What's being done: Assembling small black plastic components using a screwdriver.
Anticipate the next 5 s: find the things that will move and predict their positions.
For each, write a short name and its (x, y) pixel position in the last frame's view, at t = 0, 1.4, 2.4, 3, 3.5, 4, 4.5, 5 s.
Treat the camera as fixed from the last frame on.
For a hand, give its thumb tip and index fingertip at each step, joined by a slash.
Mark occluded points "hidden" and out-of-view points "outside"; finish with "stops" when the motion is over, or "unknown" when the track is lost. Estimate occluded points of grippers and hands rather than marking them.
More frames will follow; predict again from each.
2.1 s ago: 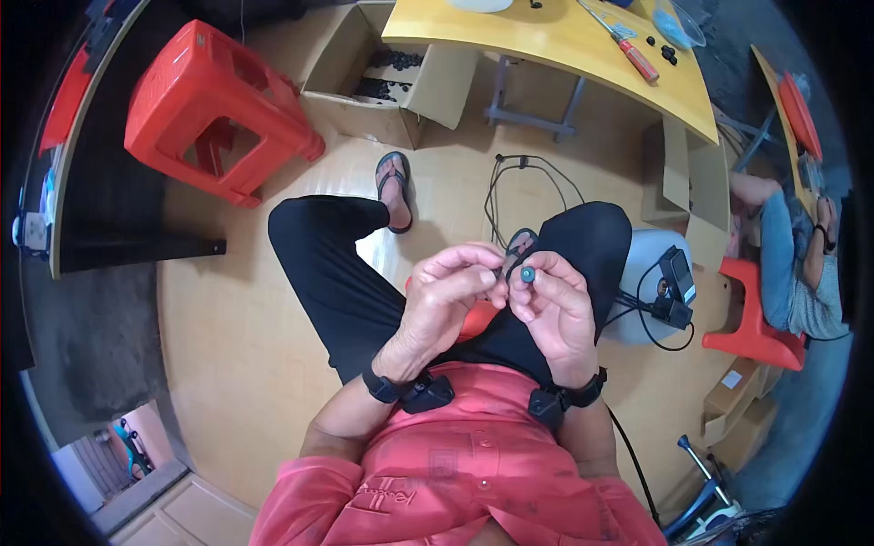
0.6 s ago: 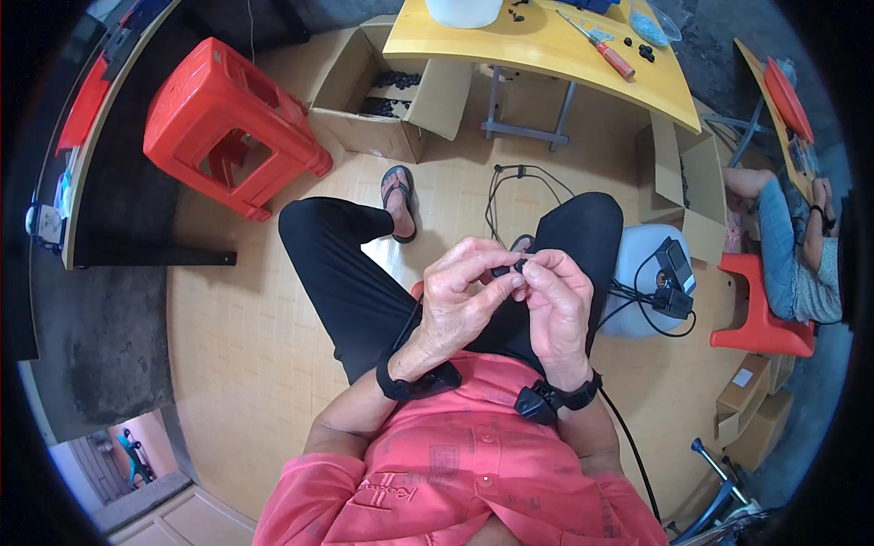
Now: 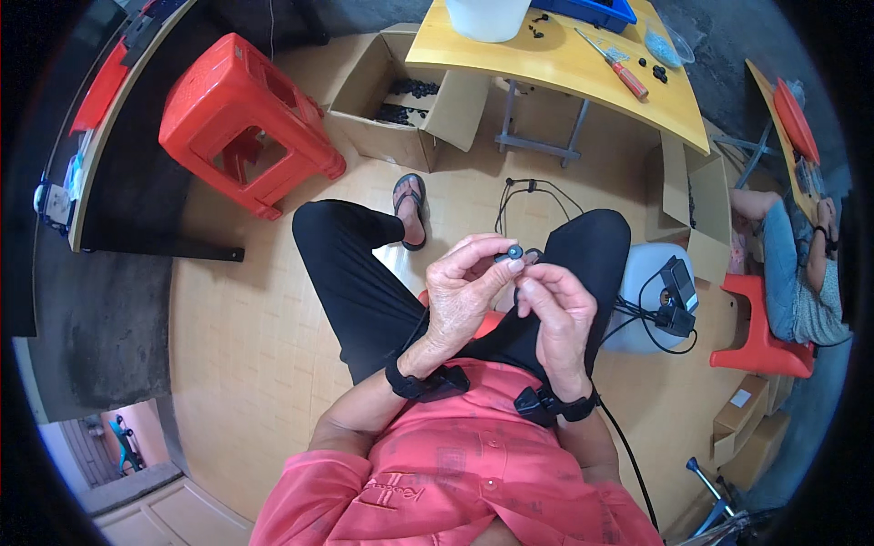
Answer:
small black plastic insert with pin: (515, 251) (521, 273) (525, 283) (531, 282) (519, 271) (513, 271) stops
small round black plastic cap: (515, 251) (532, 255) (545, 260) (548, 257) (552, 262) (536, 272) stops
left hand: (516, 265)/(514, 245) (523, 286)/(520, 268) (519, 291)/(516, 279) (531, 296)/(525, 273) (511, 283)/(511, 263) (508, 283)/(509, 256) (498, 275)/(505, 251) (504, 276)/(511, 254)
right hand: (531, 282)/(526, 270) (540, 264)/(546, 254) (542, 273)/(556, 251) (542, 271)/(553, 251) (547, 275)/(557, 253) (534, 286)/(547, 264) stops

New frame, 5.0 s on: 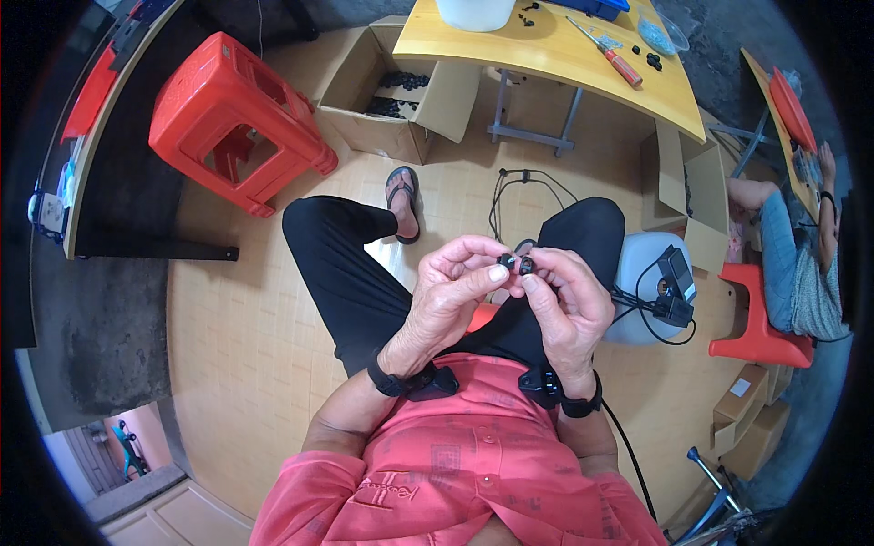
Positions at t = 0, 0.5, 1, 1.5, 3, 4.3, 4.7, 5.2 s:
small black plastic insert with pin: (507, 261) (515, 265) (518, 272) (515, 272) (517, 273) (522, 277) (526, 281) (530, 285)
small round black plastic cap: (527, 265) (545, 268) (562, 265) (533, 295) (549, 270) (536, 276) (537, 281) (550, 277)
left hand: (497, 271)/(503, 247) (508, 277)/(515, 246) (515, 289)/(510, 258) (513, 288)/(508, 257) (506, 285)/(510, 260) (518, 291)/(518, 266) (520, 295)/(520, 270) (523, 298)/(525, 275)
right hand: (527, 281)/(536, 257) (543, 283)/(555, 254) (556, 278)/(563, 251) (526, 306)/(543, 281) (548, 285)/(554, 260) (546, 287)/(541, 258) (543, 295)/(545, 261) (564, 286)/(556, 259)

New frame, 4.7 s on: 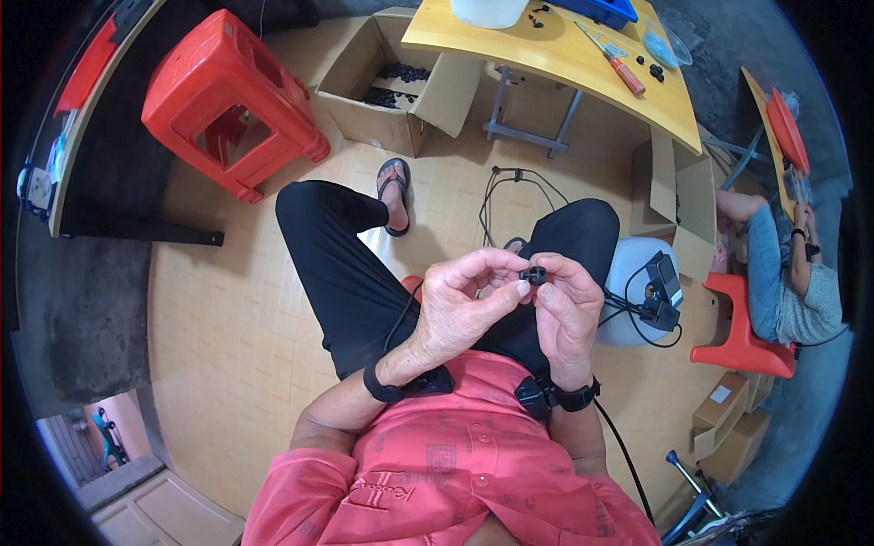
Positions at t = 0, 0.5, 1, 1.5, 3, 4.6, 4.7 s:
right hand: (544, 290)/(547, 256) (564, 282)/(558, 256) (553, 280)/(550, 255) (553, 284)/(548, 259) (551, 281)/(547, 256) (544, 288)/(552, 272) (545, 289)/(552, 273)

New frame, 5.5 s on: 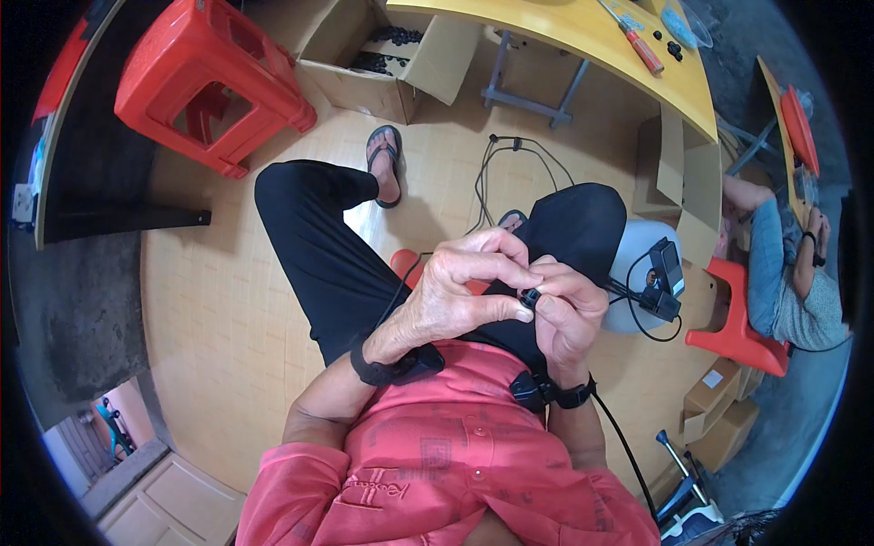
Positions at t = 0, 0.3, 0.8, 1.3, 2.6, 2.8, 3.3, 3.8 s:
small black plastic insert with pin: (529, 298) (524, 300) (522, 312) (535, 310) (538, 282) (538, 276) (535, 271) (530, 267)
small round black plastic cap: (533, 298) (527, 300) (523, 312) (537, 310) (541, 282) (540, 276) (535, 272) (530, 267)
left hand: (527, 323)/(537, 282) (523, 325)/(530, 286) (520, 328)/(520, 297) (534, 331)/(535, 296) (534, 300)/(534, 269) (529, 295)/(533, 266) (526, 287)/(535, 258) (520, 281)/(528, 261)
right hand: (538, 304)/(541, 290) (532, 306)/(536, 294) (528, 319)/(535, 308) (539, 317)/(547, 304) (552, 291)/(544, 269) (556, 281)/(546, 268) (558, 268)/(542, 271) (529, 290)/(542, 261)

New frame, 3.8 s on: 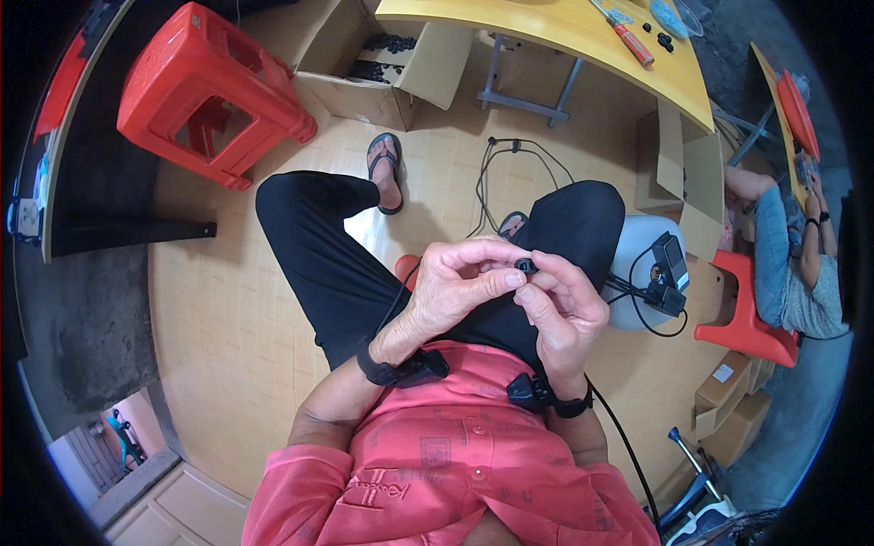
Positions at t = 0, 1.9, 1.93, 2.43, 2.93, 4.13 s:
small black plastic insert with pin: (524, 266) (524, 282) (524, 282) (523, 279) (523, 279) (531, 290)
small round black plastic cap: (524, 266) (526, 282) (526, 282) (525, 279) (524, 279) (531, 290)
left hand: (515, 280)/(523, 259) (516, 299)/(534, 269) (517, 299)/(534, 269) (527, 296)/(527, 268) (522, 285)/(521, 265) (527, 299)/(539, 271)
right hand: (524, 288)/(536, 259) (529, 288)/(538, 275) (530, 289)/(538, 275) (530, 285)/(538, 269) (536, 277)/(526, 268) (548, 287)/(533, 271)

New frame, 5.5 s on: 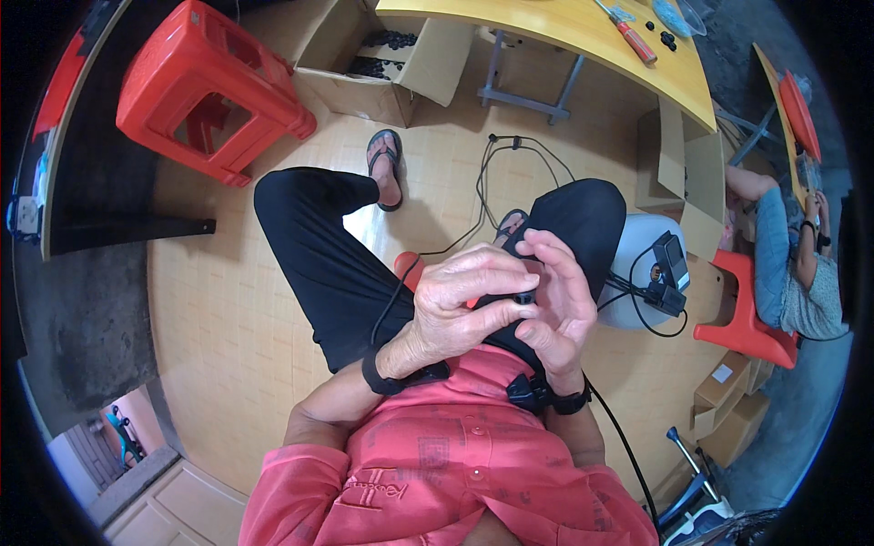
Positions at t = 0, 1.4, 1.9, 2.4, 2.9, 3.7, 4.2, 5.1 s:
small black plastic insert with pin: (524, 296) (509, 265) (494, 222) (513, 161) (520, 47) hidden hidden hidden
small round black plastic cap: (524, 296) (509, 265) (494, 222) (513, 161) (520, 47) hidden hidden hidden
red-handled screwdriver: (621, 26) (621, 26) (621, 26) (621, 26) (616, 21) (649, 167) (593, 185) (642, 123)
low red plastic stool: (426, 280) (426, 280) (426, 280) (426, 280) (426, 280) (426, 280) (462, 279) (515, 139)
left hand: (529, 317)/(530, 280) (504, 282)/(502, 251) (490, 237)/(491, 203) (503, 172)/(502, 151) (513, 48)/(515, 37) (488, 241)/(499, 241) (458, 286)/(458, 285) (535, 151)/(537, 147)
right hand: (519, 332)/(544, 243) (528, 269)/(534, 254) (514, 226)/(517, 209) (532, 163)/(532, 149) (627, 49)/(637, 41) (595, 165)/(602, 179) (542, 208)/(551, 216) (597, 139)/(604, 138)

